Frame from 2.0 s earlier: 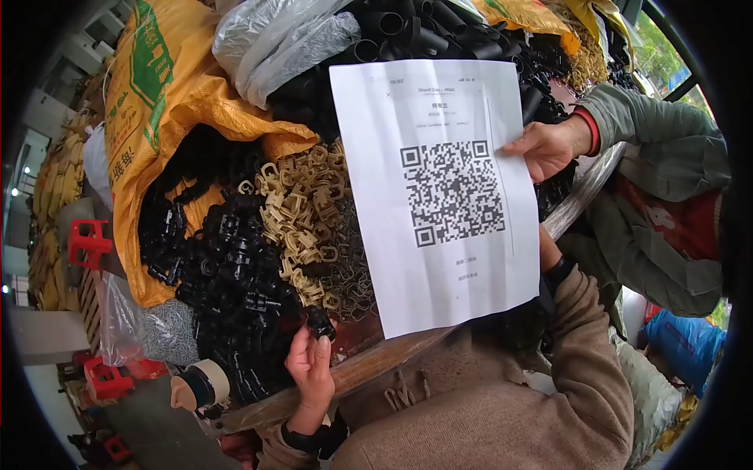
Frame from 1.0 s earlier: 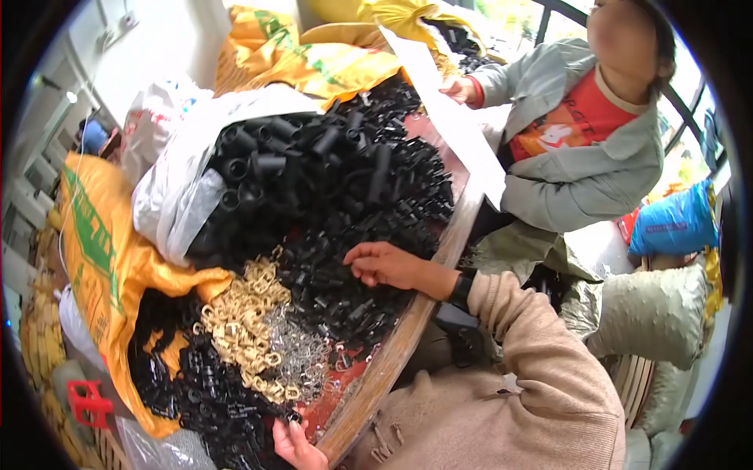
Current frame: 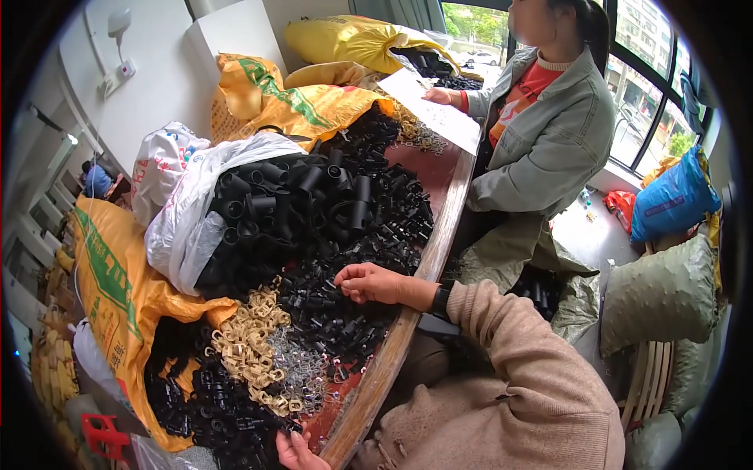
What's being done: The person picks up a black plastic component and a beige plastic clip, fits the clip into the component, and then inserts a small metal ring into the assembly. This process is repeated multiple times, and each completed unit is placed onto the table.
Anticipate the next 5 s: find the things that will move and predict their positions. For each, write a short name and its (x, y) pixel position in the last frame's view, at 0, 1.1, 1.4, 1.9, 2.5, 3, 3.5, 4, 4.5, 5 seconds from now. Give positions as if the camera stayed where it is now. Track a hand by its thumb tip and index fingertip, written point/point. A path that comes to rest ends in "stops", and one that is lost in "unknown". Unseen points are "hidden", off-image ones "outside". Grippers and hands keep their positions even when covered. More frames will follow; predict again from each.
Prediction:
black plastic component: (291, 427) (294, 430) (294, 432) (292, 429) (295, 426) (299, 420) (300, 415) (305, 409) (304, 410) (312, 407)
beige plastic clip: hidden hidden hidden hidden hidden hidden (298, 321) (315, 399) (312, 403) (322, 397)
left hand: (295, 434)/(291, 426) (299, 437)/(298, 430) (299, 439)/(292, 428) (298, 439)/(290, 427) (298, 437)/(298, 425) (300, 431)/(303, 420) (304, 427)/(305, 416) (306, 420)/(305, 406) (305, 420)/(304, 406) (312, 417)/(309, 402)
right hand: (343, 283)/(338, 284) (345, 280)/(337, 281) (343, 281)/(336, 282) (336, 300)/(329, 301) (295, 317)/(286, 309) (296, 308)/(289, 301) (301, 319)/(300, 314) (311, 397)/(315, 396) (316, 402)/(318, 397) (322, 386)/(323, 386)

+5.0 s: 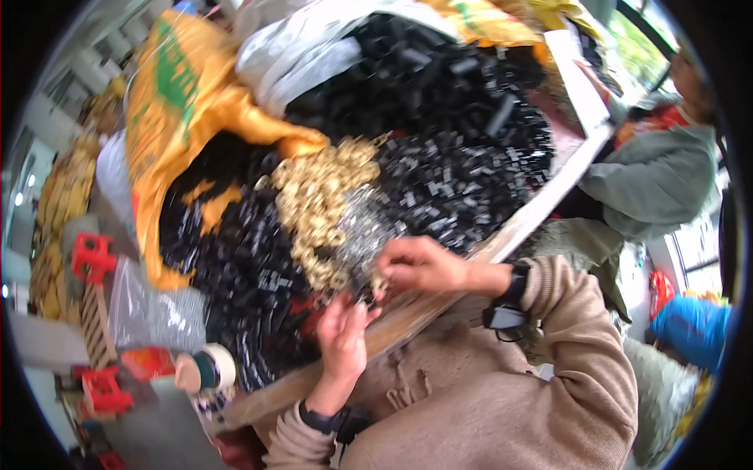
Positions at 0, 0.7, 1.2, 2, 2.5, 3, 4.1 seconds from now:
black plastic component: (362, 291) (373, 283) (378, 291) (345, 294) (345, 294) (370, 285) hidden
beige plastic clip: (379, 286) (378, 296) (379, 304) (350, 305) (349, 304) (374, 297) hidden
left hand: (358, 303)/(361, 284) (369, 303)/(376, 288) (379, 311)/(385, 300) (344, 311)/(350, 299) (344, 309)/(350, 299) (370, 302)/(373, 289) (364, 301)/(368, 290)
right hand: (386, 272)/(386, 273) (384, 291)/(390, 287) (387, 301)/(386, 286) (418, 237)/(415, 229) (419, 237)/(415, 228) (398, 282)/(396, 287) (381, 308)/(381, 297)

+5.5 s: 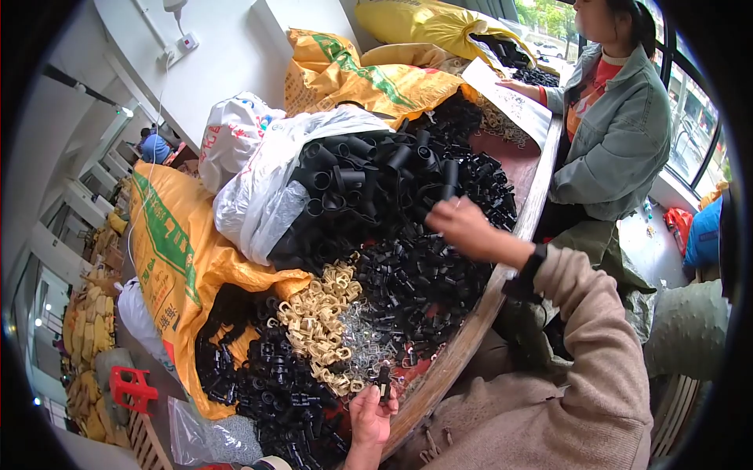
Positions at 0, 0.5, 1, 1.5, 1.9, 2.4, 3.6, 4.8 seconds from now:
black plastic component: (384, 383) (373, 390) (382, 396) (397, 401) hidden hidden hidden hidden
black plastic tube sleeve: hidden (418, 250) (409, 379) (416, 390) (412, 394) (408, 391) (447, 360) hidden
left hand: (373, 391)/(387, 386) (371, 394)/(372, 382) (389, 397)/(387, 383) (402, 399)/(402, 384) (393, 392)/(391, 376) (414, 400)/(389, 369) (399, 397)/(380, 372) (328, 409)/(330, 405)
right hand: (447, 238)/(432, 226) (427, 258)/(416, 238) (419, 394)/(391, 377) (422, 406)/(400, 390) (428, 417)/(375, 386) (420, 395)/(381, 382) (455, 369)/(437, 357) (426, 316)/(420, 312)

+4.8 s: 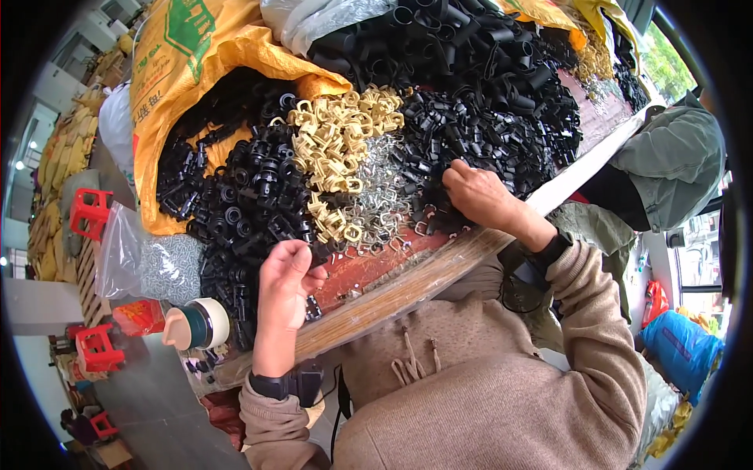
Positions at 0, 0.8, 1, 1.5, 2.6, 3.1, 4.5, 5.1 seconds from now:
black plastic component: hidden (387, 256) (382, 256) (360, 244) (369, 254) (399, 246) (374, 248) (361, 239)
small black plastic piece: hidden (400, 243) hidden hidden hidden (405, 222) hidden hidden
left hand: (307, 250)/(310, 246) (407, 253)/(400, 249) (400, 250)/(395, 251) (380, 238)/(376, 244) (381, 248)/(382, 244) (383, 246)/(397, 232) (364, 256)/(378, 249) (347, 247)/(359, 232)
right hand: (456, 190)/(452, 181) (417, 246)/(408, 235) (408, 248)/(400, 239) (412, 244)/(414, 237) (405, 263)/(403, 254) (422, 256)/(419, 248) (405, 216)/(400, 210) (389, 240)/(389, 238)

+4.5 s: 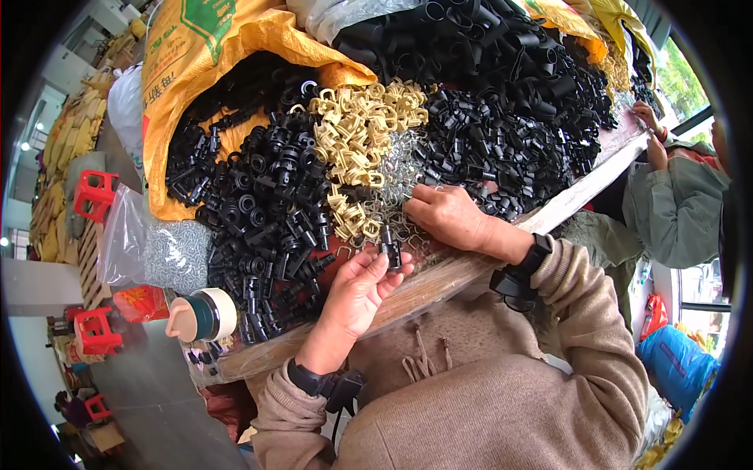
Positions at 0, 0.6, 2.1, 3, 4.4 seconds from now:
black plastic component: (391, 248) (378, 238) (406, 241) (406, 245) (423, 248)
left hand: (381, 255)/(395, 249) (364, 246)/(376, 231) (395, 252)/(406, 243) (391, 257)/(402, 242) (413, 264)/(421, 249)
right hand: (423, 217)/(418, 210) (408, 241)/(407, 238) (432, 232)/(432, 244) (429, 249)/(432, 250) (436, 267)/(436, 263)

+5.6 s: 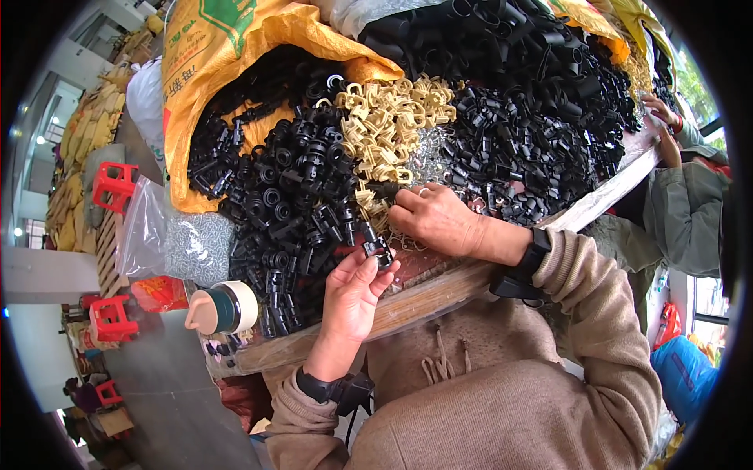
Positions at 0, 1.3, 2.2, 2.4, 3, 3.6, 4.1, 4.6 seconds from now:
black plastic component: (375, 247) (441, 238) (420, 245) (413, 240) (443, 231) (464, 238) (437, 246) (443, 246)
beige plastic clip: hidden (470, 241) (419, 252) (412, 249) (443, 238) (437, 248) (431, 256) (438, 256)
small black plastic piece: hidden hidden hidden hidden (476, 227) (468, 227) (442, 238) (446, 237)
left hand: (371, 261)/(375, 248) (431, 255)/(436, 235) (415, 254)/(425, 246) (406, 253)/(414, 244) (434, 242)/(441, 232) (451, 253)/(461, 245) (426, 254)/(439, 246) (427, 251)/(432, 235)
right hand: (403, 224)/(409, 213) (477, 231)/(473, 224) (478, 220)/(480, 205) (481, 169)/(482, 159) (483, 231)/(471, 220) (468, 265)/(469, 238) (545, 139)/(546, 127) (568, 123)/(573, 102)

